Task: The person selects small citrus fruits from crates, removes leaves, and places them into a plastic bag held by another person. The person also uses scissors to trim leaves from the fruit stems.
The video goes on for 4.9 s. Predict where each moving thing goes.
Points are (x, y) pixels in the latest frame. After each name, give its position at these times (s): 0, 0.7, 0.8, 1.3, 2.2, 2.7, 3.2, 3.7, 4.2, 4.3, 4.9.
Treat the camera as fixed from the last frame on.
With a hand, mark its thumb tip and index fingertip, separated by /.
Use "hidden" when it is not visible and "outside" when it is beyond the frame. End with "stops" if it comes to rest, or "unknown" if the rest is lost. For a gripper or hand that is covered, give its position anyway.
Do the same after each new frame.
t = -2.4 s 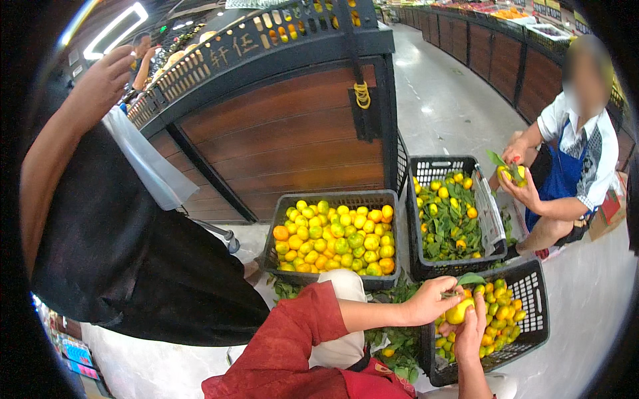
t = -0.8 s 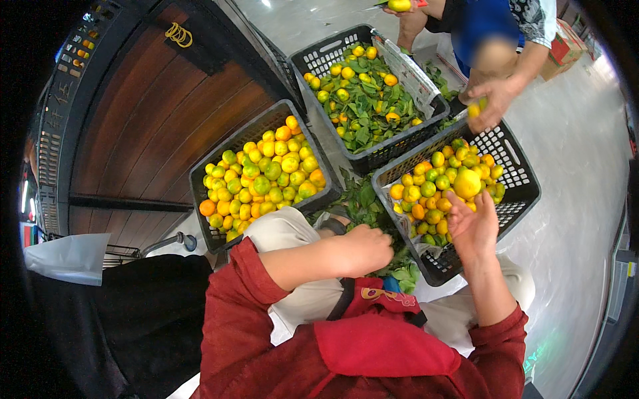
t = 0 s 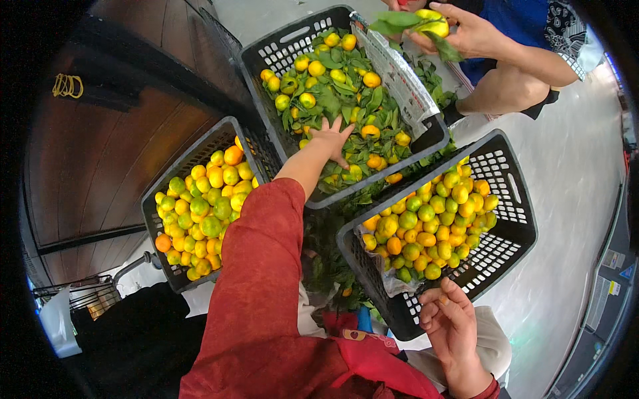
green-yellow citrus fruit: hidden (328, 143) (324, 141) (337, 350) (372, 350) (388, 348) (370, 344) (379, 336) (378, 336) (378, 335) (391, 284)
sprig of green leaves: hidden (306, 147) (293, 133) (299, 322) (338, 348) (354, 372) (335, 358) hidden hidden hidden hidden
left hand: (346, 169)/(354, 125) (308, 130)/(313, 127) (291, 123)/(298, 121) (280, 319)/(295, 324) (378, 337)/(381, 325) (359, 332)/(368, 329) (349, 338)/(343, 334) (361, 340)/(356, 339) (366, 340)/(365, 338) (368, 338)/(368, 337) (376, 318)/(378, 314)
right hand: (445, 297)/(441, 281) (422, 317)/(418, 304) (418, 314)/(412, 304) (360, 292)/(330, 279) (379, 321)/(382, 307) (381, 351)/(389, 330) (373, 342)/(378, 311) (390, 322)/(362, 336) (384, 322)/(371, 316) (386, 316)/(368, 313) (390, 270)/(389, 272)

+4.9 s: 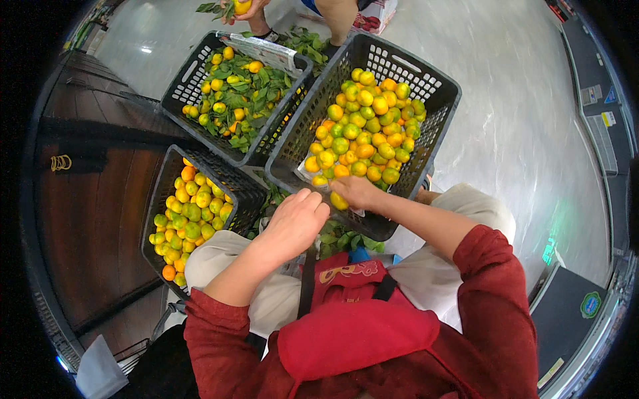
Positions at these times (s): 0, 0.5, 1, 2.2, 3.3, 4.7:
yellow-orange citrus fruit: hidden hidden hidden (299, 186) (262, 189) (228, 212)
orange citrus fruit: hidden hidden hidden hidden (253, 154) (209, 178)
left hand: (316, 220)/(315, 215) (302, 214)/(305, 197) (307, 216)/(311, 198) (291, 166)/(300, 168) (230, 145)/(260, 141) (182, 174)/(225, 155)
right hand: (326, 186)/(334, 192) (358, 157)/(357, 150) (367, 117)/(376, 98) (351, 134)/(354, 126) (326, 120)/(328, 116) (291, 140)/(285, 136)

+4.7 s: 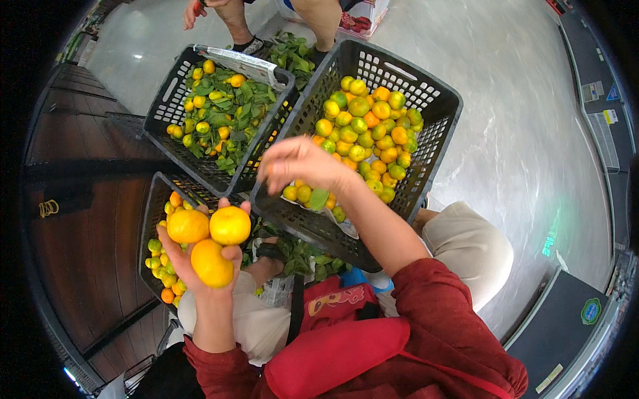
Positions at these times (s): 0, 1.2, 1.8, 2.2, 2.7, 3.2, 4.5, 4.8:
yellow-orange citrus fruit: (212, 262) (218, 294) (208, 303) (211, 297) (220, 302) (213, 298) stops
orange citrus fruit: (188, 226) (191, 251) (181, 263) (185, 256) (192, 261) (185, 257) stops
bright yellow citrus fruit: (230, 225) (235, 258) (222, 266) (228, 259) (237, 263) (229, 258) stops
yellow-orange citrus fruit: hidden (291, 140) (209, 232) (213, 226) (219, 231) (211, 228) stops
left hand: (161, 223)/(202, 201) (159, 248)/(198, 212) (152, 257)/(188, 212) (155, 245)/(195, 202) (159, 251)/(199, 211) (153, 248)/(192, 206) (152, 252)/(187, 208) (153, 249)/(187, 208)
right hand: (278, 170)/(272, 164) (300, 148)/(295, 131) (341, 142)/(351, 140) (343, 177)/(359, 158) (318, 216)/(320, 213) (365, 184)/(369, 178) (360, 155)/(363, 157) (348, 166)/(356, 169)

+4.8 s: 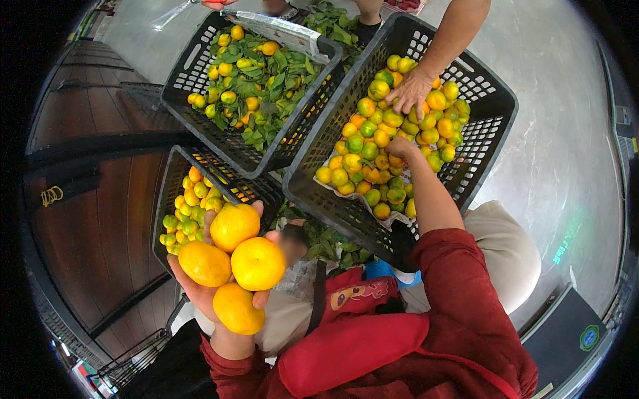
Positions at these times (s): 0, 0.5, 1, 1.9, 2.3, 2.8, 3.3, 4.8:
yellow-orange citrus fruit: (239, 308) (235, 307) (234, 306) (207, 316) (180, 351) (180, 377) (190, 377) (205, 398)
orange citrus fruit: (205, 263) (200, 262) (195, 265) (158, 290) (141, 340) (143, 368) (151, 368) (163, 391)
bright yellow citrus fruit: (258, 263) (253, 262) (246, 265) (194, 296) (156, 339) (153, 366) (165, 368) hidden
yellow-orange citrus fruit: (235, 226) (231, 225) (216, 234) hidden hidden hidden hidden hidden
yellow citrus fruit: hidden hidden (366, 136) (129, 339) (124, 378) (124, 359) (130, 359) (138, 381)
yellow citrus fruit: hidden hidden (386, 175) hidden hidden (165, 275) outside outside
left hand: (168, 251)/(209, 200) (162, 257)/(204, 204) (158, 262)/(193, 215) (141, 299)/(140, 261) (133, 345)/(124, 326) (137, 377)/(115, 344) (148, 376)/(126, 352) (164, 395)/(142, 381)
right hand: (385, 150)/(393, 153) (381, 151)/(381, 146) (411, 104)/(351, 96) (139, 358)/(106, 310) (143, 394)/(109, 363) (120, 257)/(129, 248) outside outside

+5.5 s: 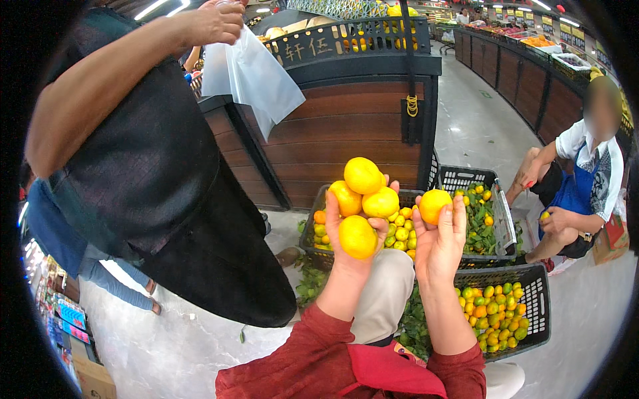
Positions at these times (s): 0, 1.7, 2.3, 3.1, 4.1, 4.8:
yellow-orange citrus fruit: (357, 236) (377, 215) (395, 226) (400, 230) (391, 233) (391, 222)
yellow citrus fruit: (362, 176) (347, 158) (370, 169) (379, 176) (368, 184) (370, 170)
yellow citrus fruit: (435, 206) (385, 158) (406, 171) (412, 179) (398, 183) (403, 172)
left hand: (326, 189)/(376, 172) (336, 190)/(330, 148) (360, 198)/(356, 160) (372, 198)/(365, 167) unknown
right hand: (450, 205)/(451, 192) (395, 172)/(400, 149) (414, 184)/(415, 167) unknown

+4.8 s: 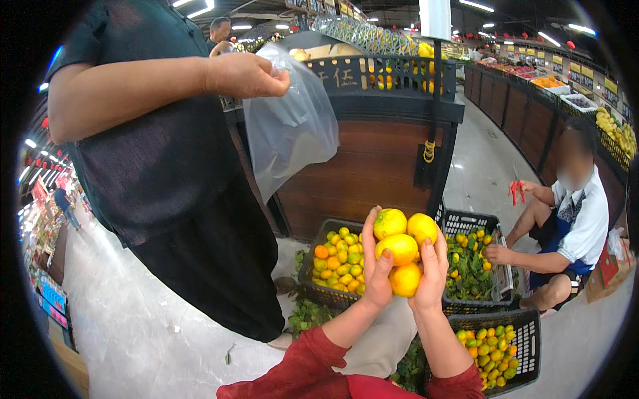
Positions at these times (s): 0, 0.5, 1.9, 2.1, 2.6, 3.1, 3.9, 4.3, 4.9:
yellow-orange citrus fruit: (404, 278) (403, 262) (317, 187) (301, 185) hidden hidden hidden hidden hidden
yellow citrus fruit: (389, 224) (388, 197) hidden hidden hidden hidden hidden hidden hidden
yellow citrus fruit: (421, 229) (424, 206) (286, 144) (301, 160) hidden hidden hidden hidden hidden
left hand: (386, 251)/(377, 212) (389, 232)/(369, 180) (253, 182)/(274, 155) (256, 189)/(272, 169) (355, 184)/(335, 160) (491, 286)/(494, 278) (482, 313)/(490, 304) (472, 316)/(480, 306) (469, 320)/(479, 310)
right hand: (428, 242)/(427, 226) (437, 221)/(430, 200) (289, 139)/(285, 145) (284, 137)/(282, 148) (415, 255)/(416, 250) (476, 351)/(479, 349) (454, 355)/(457, 350) (456, 377)/(458, 375) (451, 358)/(455, 356)

